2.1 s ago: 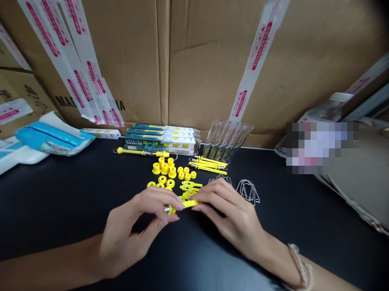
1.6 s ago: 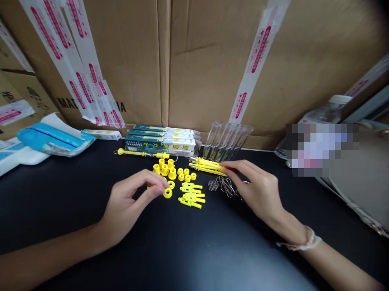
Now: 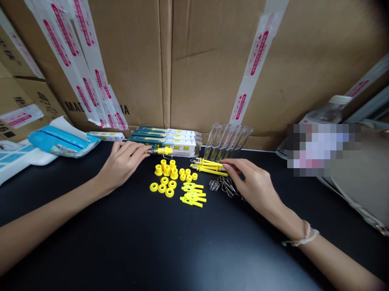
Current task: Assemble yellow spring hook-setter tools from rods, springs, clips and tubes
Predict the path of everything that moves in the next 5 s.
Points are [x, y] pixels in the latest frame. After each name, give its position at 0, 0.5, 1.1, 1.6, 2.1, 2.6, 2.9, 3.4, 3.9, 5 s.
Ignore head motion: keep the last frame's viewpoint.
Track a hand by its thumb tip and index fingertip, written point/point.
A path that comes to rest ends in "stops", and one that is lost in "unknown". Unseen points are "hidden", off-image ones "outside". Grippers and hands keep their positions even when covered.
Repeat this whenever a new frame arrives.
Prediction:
clear tube spring scale with yellow rod: [148, 150] [169, 190] [149, 185] [139, 170] [139, 166] [164, 207] [163, 203] [162, 216] [164, 226] [161, 214]
small yellow screw cap: [170, 150] [211, 204] [182, 187] [164, 161] [163, 157] [200, 206] [201, 202] [204, 228] [206, 242] [201, 220]
metal wire loop handle: hidden [198, 207] [170, 204] [149, 178] [148, 171] [183, 225] [185, 219] [183, 229] [186, 236] [183, 218]
yellow flanged tube plug: [164, 150] [199, 199] [172, 186] [157, 164] [157, 159] [190, 206] [191, 202] [193, 225] [195, 238] [192, 218]
left hand: [147, 156]/[152, 148] [162, 189]/[174, 185] [159, 182]/[149, 188] [149, 168]/[145, 159] [149, 165]/[145, 161] [164, 203]/[172, 202] [171, 215]/[177, 199] [179, 226]/[177, 214] [184, 236]/[177, 225] [182, 217]/[174, 216]
right hand: [226, 166]/[221, 163] [210, 194]/[200, 182] [204, 203]/[194, 193] [203, 206]/[193, 199] [203, 205]/[193, 197] [203, 214]/[198, 203] [201, 207]/[198, 204] [213, 207]/[207, 205] [203, 208]/[200, 206] [200, 189]/[197, 187]

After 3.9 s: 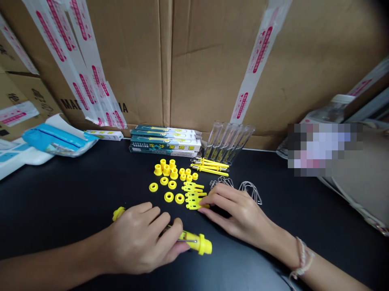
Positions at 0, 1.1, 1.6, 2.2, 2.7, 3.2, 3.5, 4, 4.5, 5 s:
clear tube spring scale with yellow rod: [164, 230] [162, 217] [163, 214] [164, 214] [163, 214] [163, 213] [162, 215] [161, 212] stops
small yellow screw cap: [208, 247] [203, 222] [204, 219] [203, 216] [203, 217] [202, 215] [203, 219] [202, 213] [203, 218] [202, 213]
metal wire loop handle: [187, 240] [184, 220] [183, 220] [183, 215] stops
yellow flanged tube plug: [197, 242] [194, 221] [194, 217] [193, 216] [193, 216] [192, 215] [193, 218] [191, 213] [193, 217] [191, 213]
flat yellow plastic clip: [195, 206] [195, 199] stops
left hand: [185, 239]/[177, 227] [183, 219]/[174, 218] [187, 227]/[173, 216] [184, 218]/[174, 219] [185, 222]/[173, 218] [184, 220]/[172, 217] [185, 225]/[173, 218] [183, 219]/[171, 215] [185, 223]/[172, 217] [183, 219]/[171, 215]
right hand: [203, 209]/[201, 207] [201, 190]/[197, 187] [200, 219]/[206, 231] [203, 218]/[205, 229] [203, 229]/[203, 223] [206, 220]/[205, 226] [205, 216]/[204, 227] [205, 217]/[203, 225] [203, 212]/[204, 217] [202, 219]/[202, 220]

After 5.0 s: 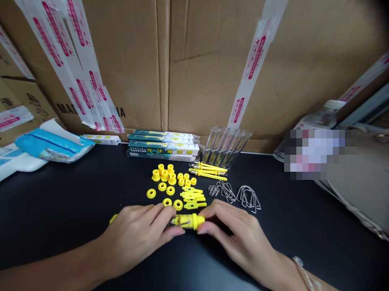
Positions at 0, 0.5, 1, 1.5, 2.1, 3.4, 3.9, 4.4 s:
right hand: [201, 227]/[201, 229] [206, 227]/[203, 234] [200, 228]/[201, 234] [203, 231]/[200, 228] [200, 231]/[203, 223] [198, 233]/[200, 220] [198, 230]/[200, 220] [209, 233]/[203, 236]

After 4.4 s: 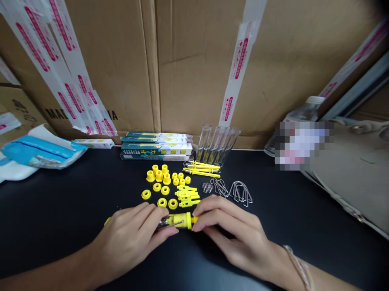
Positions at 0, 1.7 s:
small yellow screw cap: [195, 221] [206, 215]
metal wire loop handle: [174, 223] [169, 216]
yellow flanged tube plug: [184, 221] [181, 212]
left hand: [174, 227]/[164, 221] [171, 220]/[166, 210]
right hand: [201, 229]/[195, 232] [206, 220]/[201, 213]

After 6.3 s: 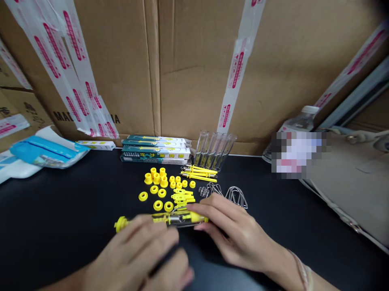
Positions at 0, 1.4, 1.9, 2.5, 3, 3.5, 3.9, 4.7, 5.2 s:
clear tube spring scale with yellow rod: [163, 220] [166, 211] [169, 226] [170, 224] [170, 223] [171, 222] [170, 223] [170, 221] [161, 215]
metal wire loop handle: [179, 220] [183, 203] [186, 213] [203, 209] [207, 209] [207, 208] [209, 207] [211, 207] [203, 200]
yellow flanged tube plug: [198, 217] [200, 200] [202, 208] [199, 202] [200, 202] [200, 201] [200, 203] [201, 201] [189, 189]
right hand: [202, 223]/[188, 210] [195, 209]/[196, 210] [189, 221]/[192, 220] [190, 209]/[216, 224] [191, 207]/[221, 227] [189, 206]/[223, 225] [189, 207]/[225, 225] [188, 206]/[226, 224] [211, 206]/[219, 228]

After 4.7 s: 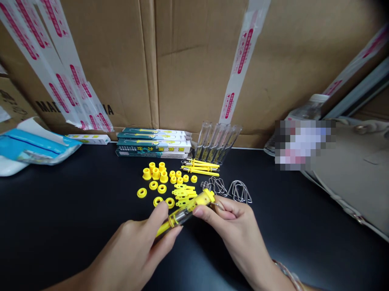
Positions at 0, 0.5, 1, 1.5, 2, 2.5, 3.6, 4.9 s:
clear tube spring scale with yellow rod: [171, 221] [162, 214] [163, 222] [160, 213] [163, 217] [165, 215] [168, 215] [168, 215]
metal wire loop handle: [219, 205] [210, 198] [229, 176] [235, 178] [241, 188] [239, 190] [239, 190] hidden
yellow flanged tube plug: [205, 198] [191, 185] [206, 202] [199, 194] [202, 199] [202, 200] [206, 200] [221, 192]
left hand: [167, 221]/[171, 224] [162, 216]/[157, 234] [164, 228]/[166, 225] [164, 218]/[163, 214] [165, 220]/[165, 216] [166, 216]/[163, 214] [163, 217]/[169, 221] [164, 217]/[168, 221]
right hand: [192, 205]/[233, 222] [218, 203]/[227, 228] [231, 187]/[224, 195] [233, 172]/[229, 180] [240, 191]/[231, 170] [240, 187]/[232, 175] [207, 202]/[197, 196] [214, 195]/[210, 182]

